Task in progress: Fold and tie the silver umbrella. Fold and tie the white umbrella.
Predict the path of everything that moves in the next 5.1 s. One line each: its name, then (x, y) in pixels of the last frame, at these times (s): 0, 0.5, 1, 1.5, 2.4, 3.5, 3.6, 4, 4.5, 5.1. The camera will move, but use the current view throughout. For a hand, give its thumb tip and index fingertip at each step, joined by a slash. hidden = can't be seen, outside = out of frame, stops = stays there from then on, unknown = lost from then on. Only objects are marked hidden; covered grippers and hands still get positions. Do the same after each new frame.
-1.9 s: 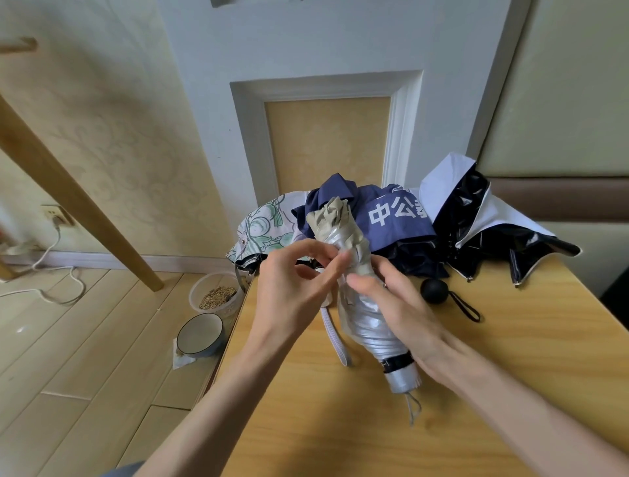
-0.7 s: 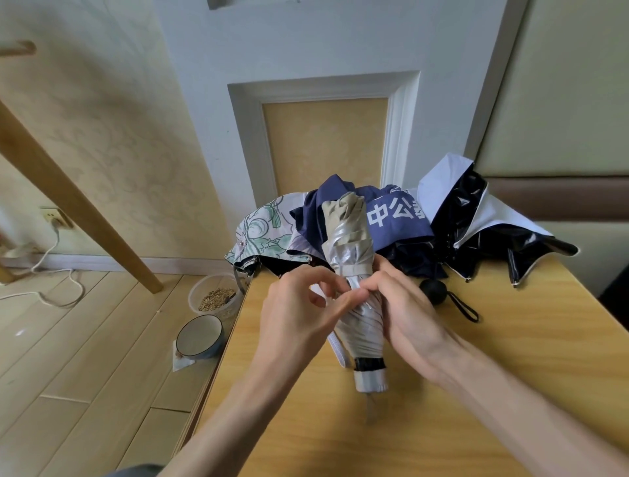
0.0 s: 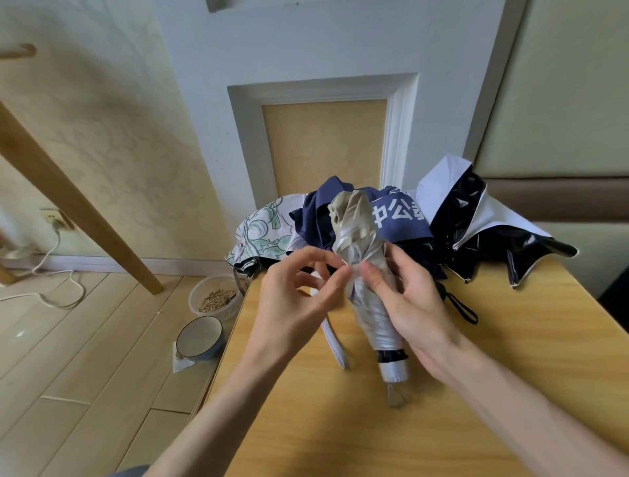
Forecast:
silver folding umbrella: (368, 285) (357, 293) (358, 292) (360, 292) (481, 324) (623, 351) (614, 349) (599, 335) stops
white umbrella with black lining: (474, 222) (474, 222) (474, 222) (474, 222) (474, 222) (475, 195) (473, 176) (467, 121) (359, 115) (313, 136)
left hand: (347, 272)/(343, 269) (345, 264)/(332, 262) (331, 258)/(329, 265) (331, 266)/(326, 277) (425, 280)/(443, 302) (450, 254)/(440, 276) (461, 240)/(437, 266) (446, 215)/(434, 235) (401, 244)/(368, 261) (323, 129)/(206, 98)
right hand: (360, 260)/(360, 243) (343, 277)/(344, 245) (349, 273)/(349, 246) (357, 269)/(344, 253) (436, 297)/(427, 280) (556, 300)/(579, 301) (556, 300)/(583, 300) outside/(623, 74) (354, 122)/(388, 117) (317, 148)/(364, 113)

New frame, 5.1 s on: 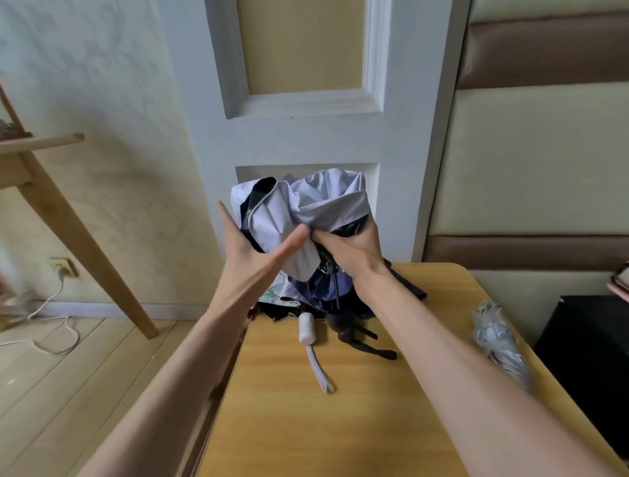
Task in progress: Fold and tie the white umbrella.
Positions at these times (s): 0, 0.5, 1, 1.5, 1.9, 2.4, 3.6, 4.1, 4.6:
white umbrella with black lining: (303, 218) (298, 269) (318, 287) (338, 295) (338, 296) (328, 300) (340, 304) (310, 298) (345, 309)
left hand: (309, 228)/(234, 199) (309, 281)/(319, 279) (311, 276)/(322, 291) (301, 284)/(271, 273) (304, 286)/(263, 265) (347, 325)/(334, 300) (332, 304)/(353, 308) (314, 299)/(314, 291) (326, 292)/(322, 274)
right hand: (305, 230)/(336, 204) (325, 253)/(303, 267) (319, 285)/(316, 283) (349, 288)/(358, 279) (346, 293)/(367, 270) (340, 304)/(328, 313) (351, 318)/(347, 320) (340, 305)/(344, 263) (349, 288)/(349, 286)

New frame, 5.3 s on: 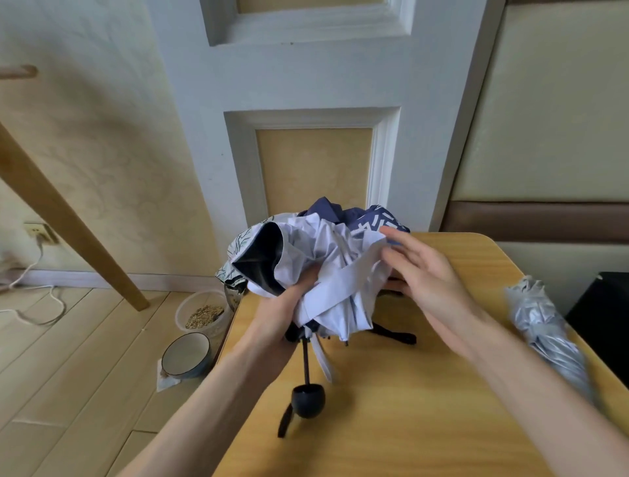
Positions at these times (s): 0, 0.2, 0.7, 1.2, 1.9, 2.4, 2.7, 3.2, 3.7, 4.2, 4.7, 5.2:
white umbrella with black lining: (314, 273) (307, 269) (301, 270) (349, 314) (342, 285) (320, 266) (310, 263) (291, 258) (277, 251) stops
left hand: (322, 270)/(327, 260) (316, 268)/(308, 247) (300, 267)/(303, 257) (366, 331)/(374, 320) (374, 327)/(365, 294) (341, 297)/(332, 277) (321, 280)/(321, 272) (293, 281)/(283, 249) (271, 260)/(255, 243) (278, 264)/(264, 252) (278, 266)/(267, 260) (284, 268)/(269, 258)
right hand: (382, 247)/(374, 228) (374, 236)/(367, 237) (377, 255)/(379, 234) (329, 299)/(342, 273) (337, 262)/(357, 235) (383, 250)/(372, 245) (407, 244)/(389, 234) (382, 266)/(372, 263) (384, 288)/(387, 230) (436, 253)/(443, 251) (433, 254)/(436, 232) (424, 258)/(424, 245)

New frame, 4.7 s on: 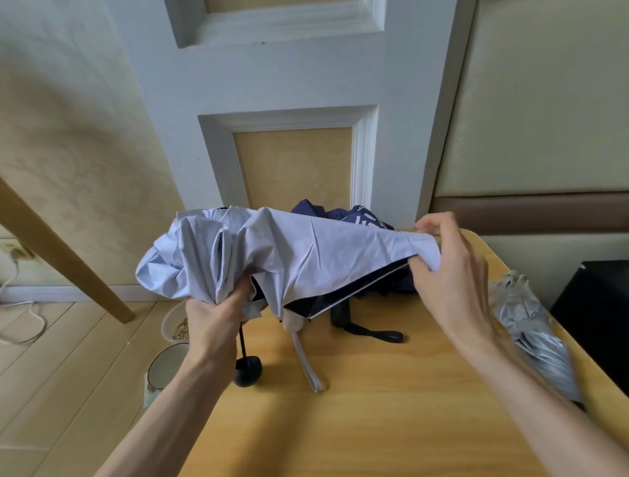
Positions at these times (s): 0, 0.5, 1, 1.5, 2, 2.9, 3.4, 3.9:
white umbrella with black lining: (251, 258) (255, 260) (282, 267) (307, 279) (308, 286) (326, 312) (333, 320) (300, 288)
left hand: (256, 275)/(244, 268) (261, 277)/(246, 267) (296, 292)/(273, 257) (324, 310)/(318, 277) (341, 340)/(331, 301) (339, 363)/(341, 324) (353, 362)/(347, 343) (332, 324)/(318, 294)
right hand: (414, 255)/(416, 232) (406, 259)/(404, 246) (359, 258)/(367, 226) (342, 284)/(340, 275) (329, 281)/(335, 268) (307, 287)/(347, 220) (319, 280)/(329, 247) (322, 300)/(347, 222)

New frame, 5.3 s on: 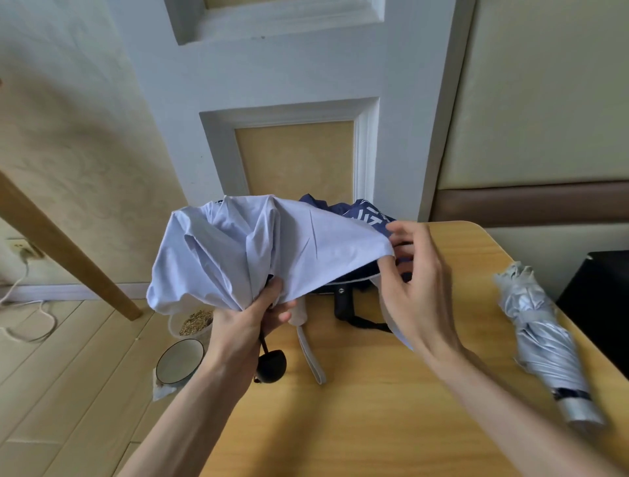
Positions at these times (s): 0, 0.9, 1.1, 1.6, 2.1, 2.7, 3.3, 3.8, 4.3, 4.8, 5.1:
white umbrella with black lining: (260, 254) (260, 254) (265, 251) (274, 249) (276, 248) (277, 249) (275, 249) (273, 245) (280, 253) (291, 267) (278, 246)
left hand: (279, 284)/(270, 272) (271, 283)/(264, 270) (271, 286)/(262, 265) (282, 285)/(275, 263) (281, 288)/(277, 262) (284, 286)/(277, 262) (282, 280)/(278, 269) (280, 285)/(275, 269) (334, 312)/(325, 302) (321, 268)/(325, 292) (305, 266)/(321, 291)
right hand: (382, 250)/(383, 235) (380, 269)/(389, 247) (389, 241)/(378, 254) (402, 240)/(392, 235) (399, 264)/(398, 269) (406, 264)/(399, 243) (388, 263)/(401, 256) (399, 245)/(401, 250) (316, 185)/(304, 173) (227, 249)/(226, 217) (239, 180)/(241, 163)

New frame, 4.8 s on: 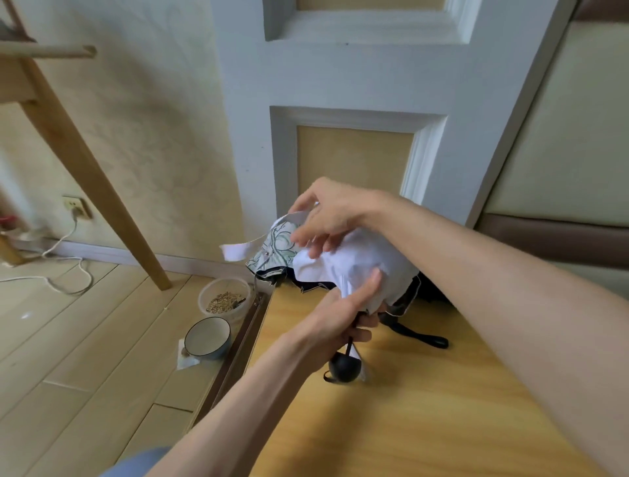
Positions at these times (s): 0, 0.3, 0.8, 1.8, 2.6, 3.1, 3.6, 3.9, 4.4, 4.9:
white umbrella with black lining: (354, 266) (349, 244) (352, 247) (370, 254) (347, 249) (347, 256) (337, 251) (333, 250) (340, 253) (328, 247)
left hand: (387, 271)/(383, 294) (376, 267)/(381, 292) (351, 251)/(371, 289) (408, 293)/(362, 250) (350, 255)/(379, 270) (360, 264)/(365, 265) (353, 266)/(345, 262) (348, 270)/(334, 261) (345, 270)/(320, 261) (337, 266)/(314, 257)
right hand: (297, 239)/(294, 209) (323, 178)/(324, 162) (364, 189)/(358, 172) (355, 214)/(367, 203) (382, 242)/(381, 225) (434, 230)/(408, 238) (447, 263)/(438, 243) (431, 266)/(436, 260) (501, 273)/(500, 258) (434, 292)/(441, 249)

